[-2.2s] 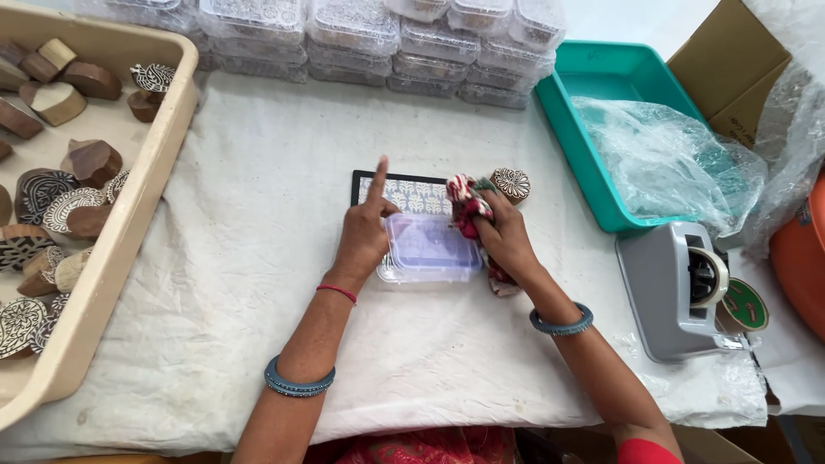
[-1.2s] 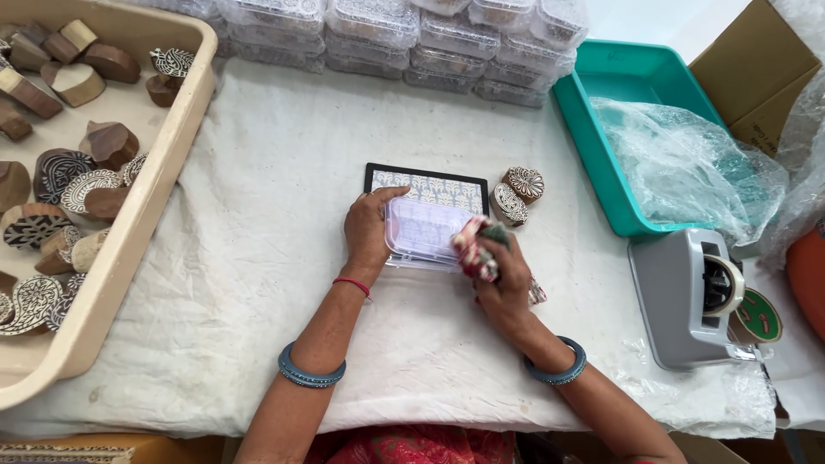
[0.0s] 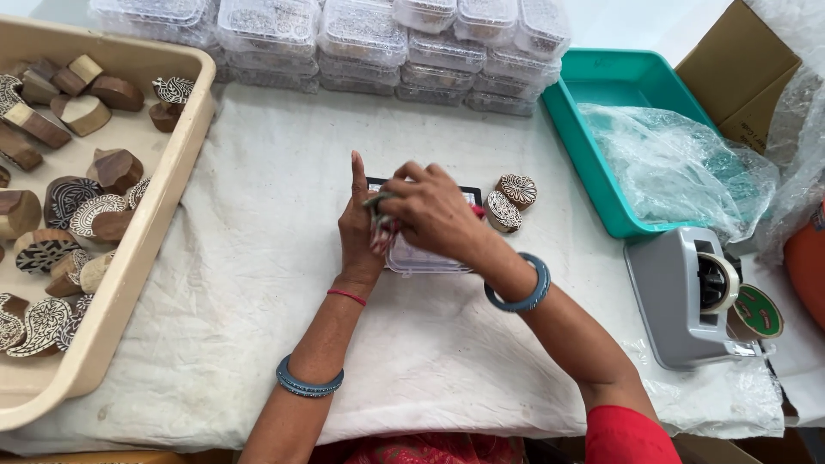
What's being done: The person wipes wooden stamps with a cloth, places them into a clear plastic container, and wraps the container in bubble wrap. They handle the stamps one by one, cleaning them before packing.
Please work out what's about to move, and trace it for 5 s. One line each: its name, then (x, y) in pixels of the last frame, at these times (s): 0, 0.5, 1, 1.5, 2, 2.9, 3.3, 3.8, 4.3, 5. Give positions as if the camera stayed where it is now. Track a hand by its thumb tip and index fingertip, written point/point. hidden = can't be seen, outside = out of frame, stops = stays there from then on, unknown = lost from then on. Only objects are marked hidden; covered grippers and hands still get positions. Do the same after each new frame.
clear plastic container with hinged lid: (425, 245) (416, 232) (397, 216) (401, 212) (406, 204) (399, 189) (412, 199) (421, 209) (426, 223) (425, 204)
red floral cloth: (391, 222) (469, 234) (481, 240) (459, 236) (449, 231) (439, 236) (479, 221) (521, 274) (627, 278) (627, 278)
left hand: (405, 204)/(354, 159) (391, 206)/(389, 181) (366, 199)/(366, 195) (375, 213)/(374, 199) (382, 199)/(393, 207) (385, 205)/(402, 206) (413, 218)/(423, 209) (393, 198)/(395, 195) (393, 199)/(398, 202) (419, 247)/(384, 187)
right hand: (401, 217)/(389, 211) (470, 203)/(460, 182) (494, 223)/(480, 200) (455, 229)/(454, 204) (448, 225)/(448, 196) (426, 262)/(428, 250) (476, 210)/(467, 185) (523, 270)/(513, 248) (470, 211)/(488, 169) (459, 165)/(455, 172)

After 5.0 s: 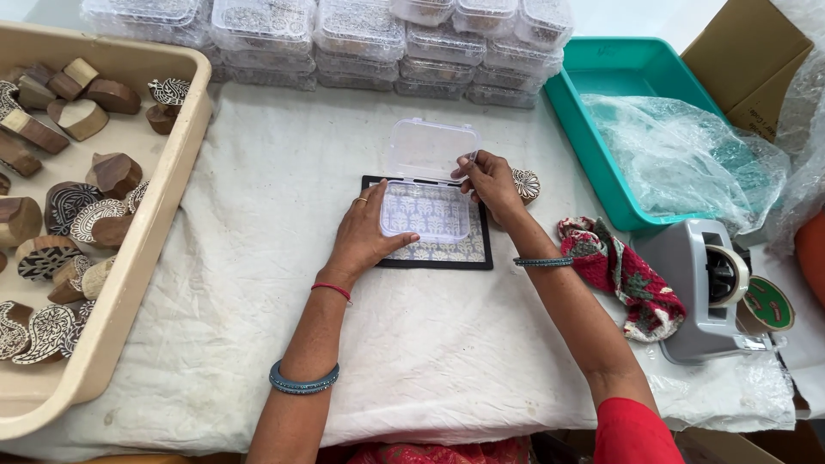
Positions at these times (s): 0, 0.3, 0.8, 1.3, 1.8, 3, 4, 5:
round flower-pattern wooden stamp: (525, 186) (525, 186) (525, 183) (525, 181) (524, 181) (479, 186) (413, 209) (450, 213)
right hand: (460, 159)/(457, 166) (453, 168)/(465, 172) (485, 171)/(491, 156) (530, 206)/(525, 160) (511, 209)/(529, 196) (486, 213)/(476, 156) (421, 236)/(402, 189) (512, 223)/(515, 180)

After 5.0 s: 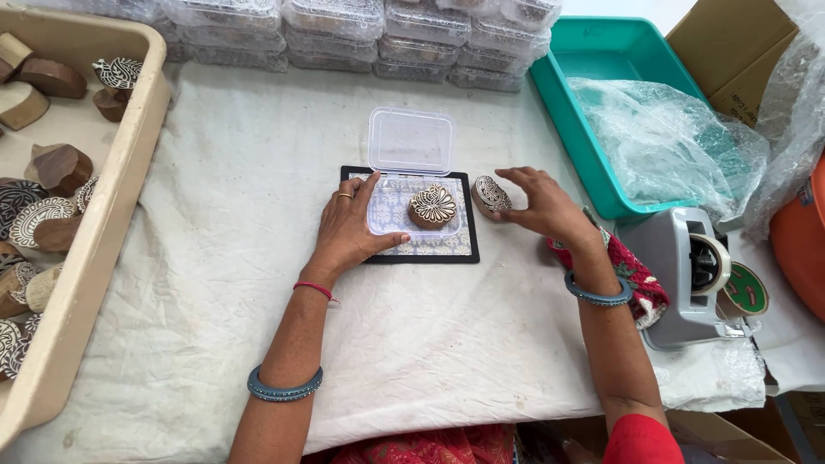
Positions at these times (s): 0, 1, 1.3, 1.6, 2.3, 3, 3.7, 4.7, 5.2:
oval paisley-pattern wooden stamp: (491, 196) (419, 196) (395, 202) (390, 209) (386, 202) (385, 211) (385, 197) stops
right hand: (495, 215)/(498, 171) (414, 223)/(417, 164) (410, 228)/(389, 180) (411, 223)/(372, 202) (382, 228)/(396, 186) (402, 230)/(369, 194) (379, 206)/(402, 186) (399, 231)/(382, 194) (454, 149)/(467, 122)

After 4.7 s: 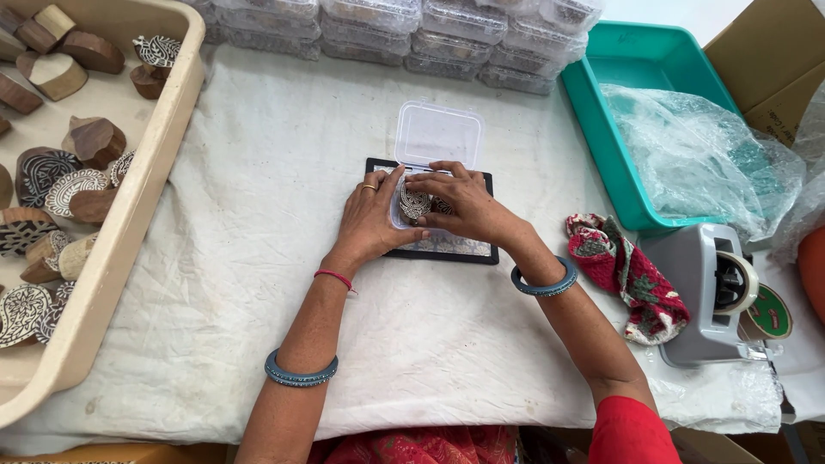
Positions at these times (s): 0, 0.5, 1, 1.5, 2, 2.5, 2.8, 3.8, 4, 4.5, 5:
clear plastic container with hinged lid: (434, 187) (434, 187) (437, 197) (440, 203) (439, 204) (436, 203) stops
left hand: (432, 244)/(402, 169) (431, 242)/(398, 167) (428, 243)/(379, 153) (419, 238)/(398, 171) (414, 250)/(394, 170) (399, 216)/(394, 169) (405, 216)/(398, 171) (410, 248)/(412, 188) (410, 250)/(410, 185) (393, 200)/(406, 186) (393, 195)/(388, 159)
right hand: (423, 228)/(409, 189) (485, 149)/(500, 122) (509, 157)/(486, 164) (463, 226)/(465, 205) (458, 237)/(468, 183) (453, 237)/(463, 190) (451, 238)/(463, 192) (480, 202)/(467, 192) (476, 208)/(466, 194) (455, 232)/(460, 195) (446, 242)/(459, 193)

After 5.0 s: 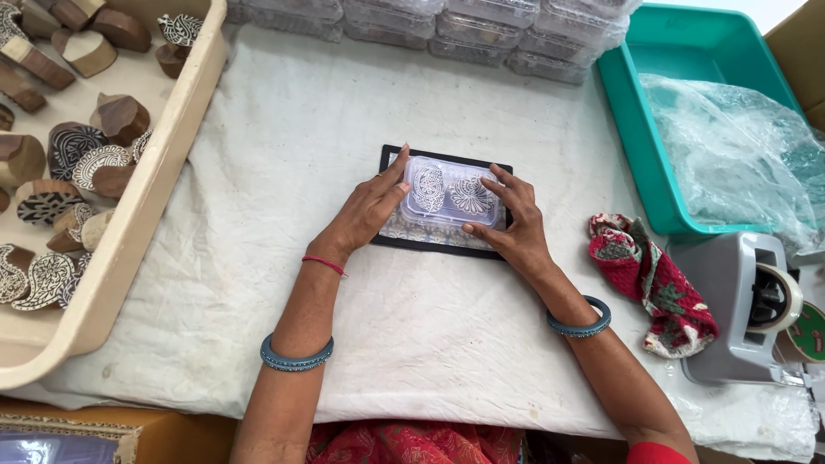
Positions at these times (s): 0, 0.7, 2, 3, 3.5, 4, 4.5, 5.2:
clear plastic container with hinged lid: (449, 196) (450, 194) (455, 201) (451, 193) (466, 199) stops
single bubble wrap sheet: (735, 155) (735, 155) (735, 155) (735, 155) (747, 144) (778, 137) (657, 170) (561, 184)
crumpled bunch of bubble wrap: (741, 168) (741, 168) (741, 168) (741, 168) (741, 168) (766, 149) (785, 148) (791, 133)
left hand: (408, 185)/(405, 146) (425, 216)/(429, 170) (429, 242)/(421, 168) (417, 222)/(411, 161) (435, 232)/(426, 172) (490, 235)/(481, 178) (607, 186)/(606, 175) (522, 139)/(539, 133)
right hand: (463, 234)/(479, 183) (467, 230)/(472, 195) (488, 206)/(490, 174) (508, 190)/(524, 159) (786, 166)/(793, 154) outside (638, 231)/(634, 214) (808, 130)/outside

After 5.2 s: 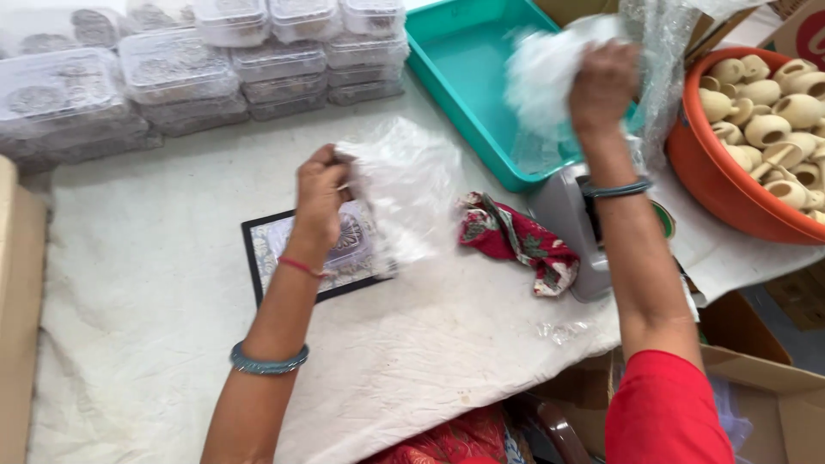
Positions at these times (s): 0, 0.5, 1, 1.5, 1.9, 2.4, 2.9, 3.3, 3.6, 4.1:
single bubble wrap sheet: (402, 191) (328, 235) (356, 198) (331, 197) (341, 172) (351, 233) (285, 150) (269, 208) (302, 240) (303, 239)
crumpled bunch of bubble wrap: (563, 77) (506, 105) stops
left hand: (349, 168)/(357, 158) (282, 193)/(284, 177) (182, 210)/(182, 190) (305, 256)/(289, 217) (295, 301)/(294, 292) (299, 209)/(194, 130) (68, 100)/(62, 81) (121, 276)/(138, 248) (187, 342)/(208, 325) (262, 322)/(227, 282)
right hand: (580, 68)/(588, 56) (390, 189)/(362, 145) (346, 120)/(370, 128) (340, 116)/(353, 136) (395, 82)/(404, 103) (365, 128)/(380, 147) (407, 109)/(404, 83) (399, 188)/(358, 174) (421, 252)/(385, 209) (416, 277)/(387, 240)

